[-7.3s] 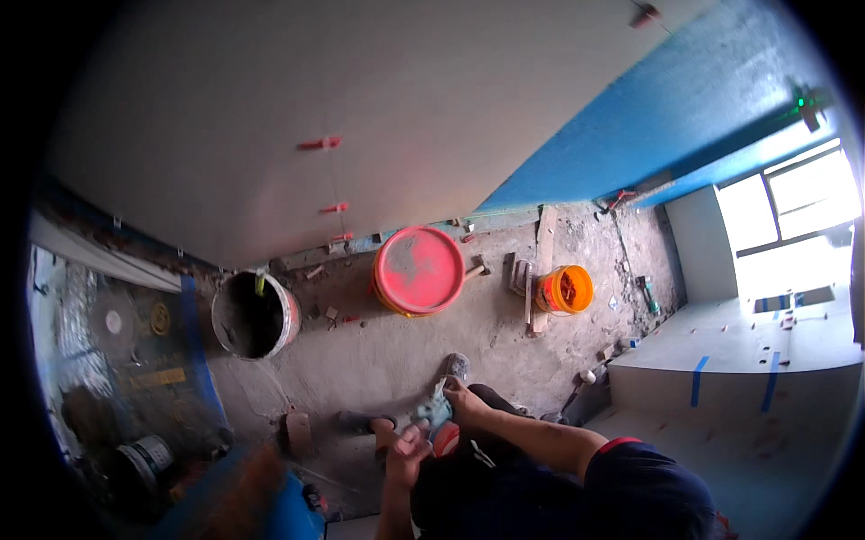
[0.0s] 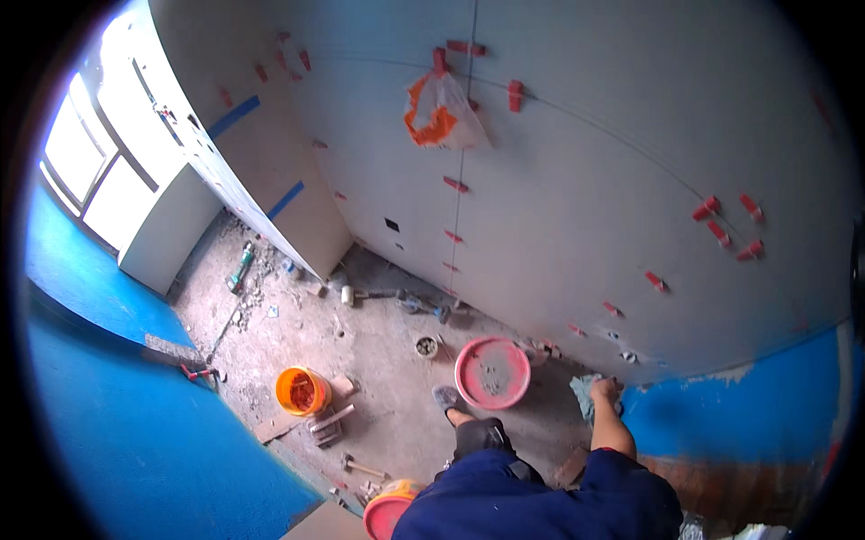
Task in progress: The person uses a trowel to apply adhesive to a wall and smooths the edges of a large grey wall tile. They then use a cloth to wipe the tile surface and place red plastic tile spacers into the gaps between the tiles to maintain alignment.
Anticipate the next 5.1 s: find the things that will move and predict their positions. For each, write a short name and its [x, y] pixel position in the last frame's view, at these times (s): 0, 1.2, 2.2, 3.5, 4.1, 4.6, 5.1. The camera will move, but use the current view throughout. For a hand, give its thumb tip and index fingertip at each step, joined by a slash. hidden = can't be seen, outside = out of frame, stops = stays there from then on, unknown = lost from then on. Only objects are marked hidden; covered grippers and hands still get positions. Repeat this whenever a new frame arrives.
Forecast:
yellow bucket with red lid: [391, 514] [380, 538] [381, 539] [388, 527] [380, 537] stops
handful of white tile leveling clips: hidden hidden hidden hidden [278, 328] [306, 479] [325, 521]
left hand: outside [407, 537]/[414, 534] [408, 536]/[415, 533] [402, 536]/[407, 535] [290, 453]/[288, 432] [300, 478]/[292, 467] [321, 515]/[318, 506]
right hand: [600, 378]/[610, 382] [374, 129]/[378, 124] [426, 128]/[430, 124] [420, 81]/[423, 82] [280, 318]/[273, 306] [313, 492]/[286, 476] [329, 518]/[303, 531]

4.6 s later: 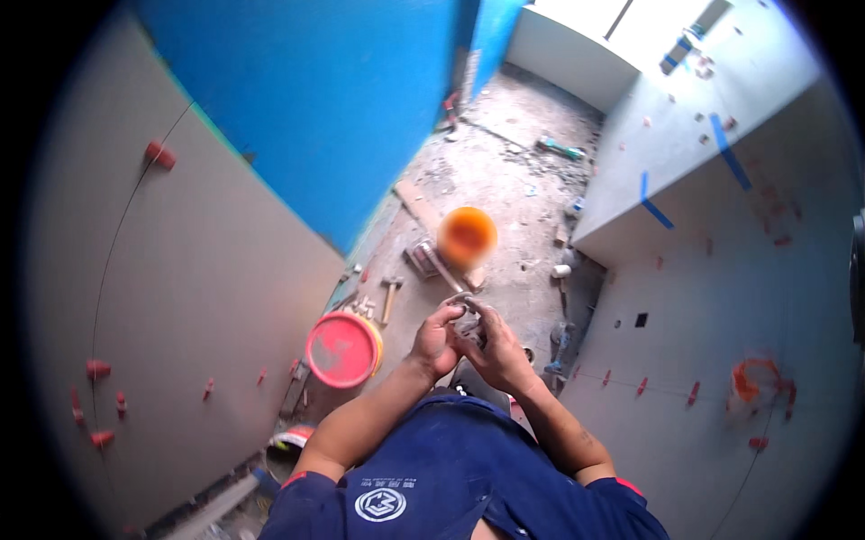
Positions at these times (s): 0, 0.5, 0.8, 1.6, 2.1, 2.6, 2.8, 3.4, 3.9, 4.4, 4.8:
handful of white tile leveling clips: [468, 324] [397, 332] [271, 341] hidden hidden hidden hidden hidden hidden hidden hidden
left hand: [458, 310]/[468, 298] [390, 315]/[400, 310] [298, 334]/[311, 323] unknown
right hand: [461, 340]/[470, 303] [418, 350]/[392, 321] [370, 304]/[361, 287] unknown

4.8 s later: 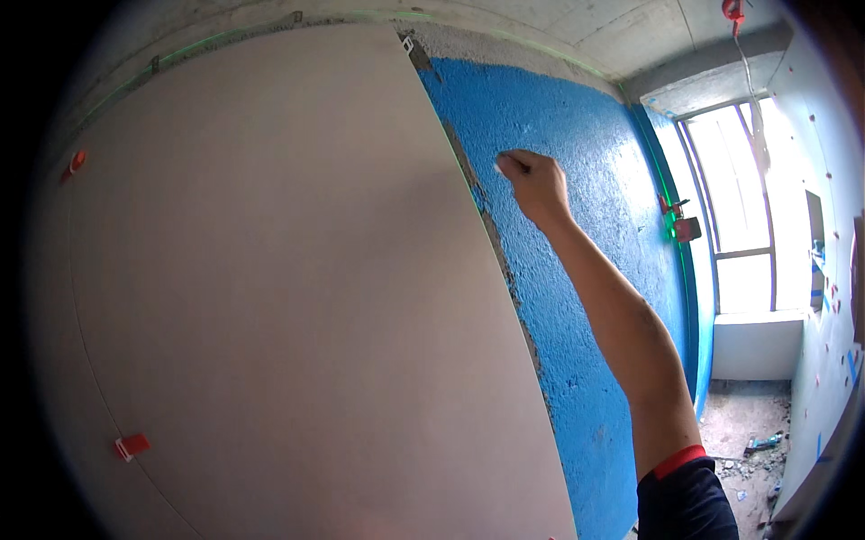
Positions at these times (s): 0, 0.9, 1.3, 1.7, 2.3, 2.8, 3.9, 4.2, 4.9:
white tile leveling clip: [500, 165] [439, 212] [487, 208] [487, 208] [487, 208] [487, 208] [487, 208] [487, 208] hidden
white tile leveling clip: hidden hidden hidden hidden hidden [529, 515] [549, 408] stops
right hand: [505, 163]/[503, 162] [468, 203]/[467, 204] [541, 194]/[546, 189] outside outside [533, 525]/[526, 516] [557, 411]/[557, 405] [562, 414]/[566, 400] outside

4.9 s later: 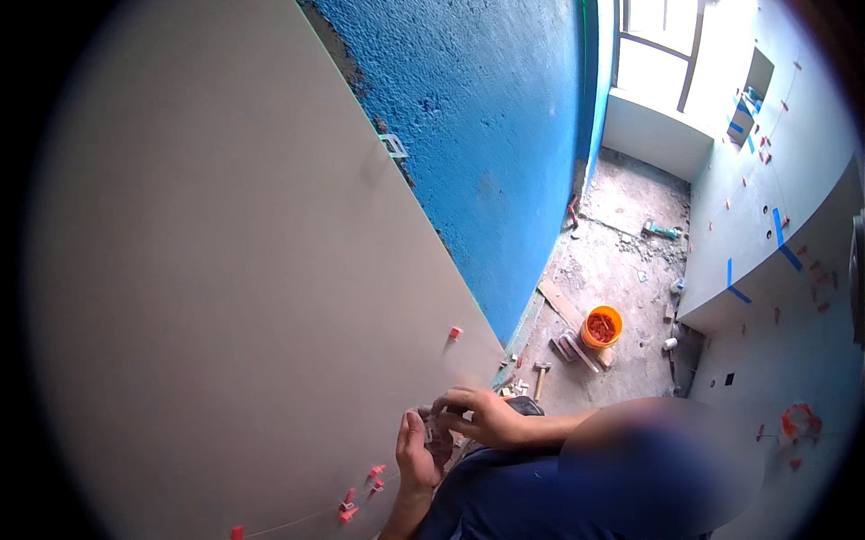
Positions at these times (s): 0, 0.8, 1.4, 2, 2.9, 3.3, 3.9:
handful of white tile leveling clips: [431, 428] [446, 443] [456, 426] [511, 433] [560, 435] [563, 435] hidden
left hand: [405, 413]/[430, 413] [429, 426]/[443, 427] [461, 424]/[458, 410] [539, 404]/[531, 382] [555, 430]/[549, 424] [557, 429]/[550, 422] [542, 416]/[561, 406]
right hand: [448, 416]/[437, 401] [471, 284]/[468, 277] [487, 297]/[488, 279] [545, 397]/[534, 396] [477, 298]/[474, 294] [474, 302]/[470, 297] [564, 411]/[551, 408]

